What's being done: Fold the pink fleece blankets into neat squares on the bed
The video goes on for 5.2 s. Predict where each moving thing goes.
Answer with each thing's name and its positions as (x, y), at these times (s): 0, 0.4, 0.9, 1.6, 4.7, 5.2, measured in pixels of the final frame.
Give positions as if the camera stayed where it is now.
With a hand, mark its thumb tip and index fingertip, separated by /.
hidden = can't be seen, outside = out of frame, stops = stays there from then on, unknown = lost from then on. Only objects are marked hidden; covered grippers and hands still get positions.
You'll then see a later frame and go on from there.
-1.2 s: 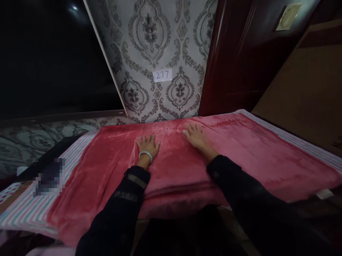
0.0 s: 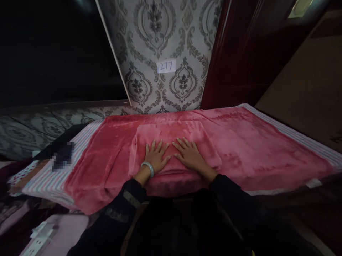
folded pink fleece blanket: (173, 146) (173, 146) (173, 146) (172, 148) outside hidden
left hand: (171, 156)/(169, 145) (167, 155)/(164, 144) (144, 168)/(143, 156) (172, 165)/(179, 153) unknown
right hand: (174, 155)/(172, 144) (176, 154)/(174, 144) (197, 165)/(198, 153) (211, 169)/(216, 154) outside unknown

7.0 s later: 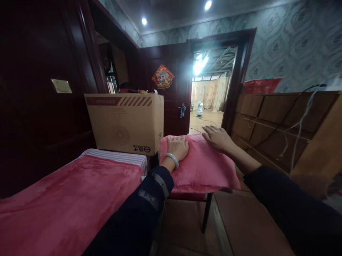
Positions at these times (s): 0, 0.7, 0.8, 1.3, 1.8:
left hand: (187, 141)/(184, 139) (178, 140)/(177, 138) (178, 143)/(177, 139) (179, 147)/(175, 134) outside
right hand: (202, 134)/(202, 129) (185, 139)/(181, 133) (182, 143)/(180, 138) unknown

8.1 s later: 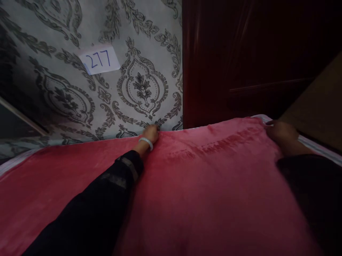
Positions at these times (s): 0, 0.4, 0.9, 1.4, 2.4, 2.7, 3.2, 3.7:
large pink fleece blanket: (166, 188) (152, 174) (156, 219) (157, 210) (161, 211) (160, 211) (160, 211) (155, 213)
left hand: (159, 132)/(159, 129) (187, 190)/(187, 166) (186, 177)/(186, 158) (184, 178)/(187, 161) (185, 182)/(188, 160) (186, 184)/(188, 163) (187, 183)/(185, 160) (184, 175)/(184, 156)

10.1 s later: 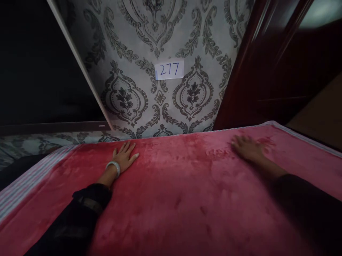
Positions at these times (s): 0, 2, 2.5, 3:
right hand: (222, 143)/(223, 137) (289, 129)/(286, 129) (292, 152)/(284, 145) (306, 195)/(290, 175)

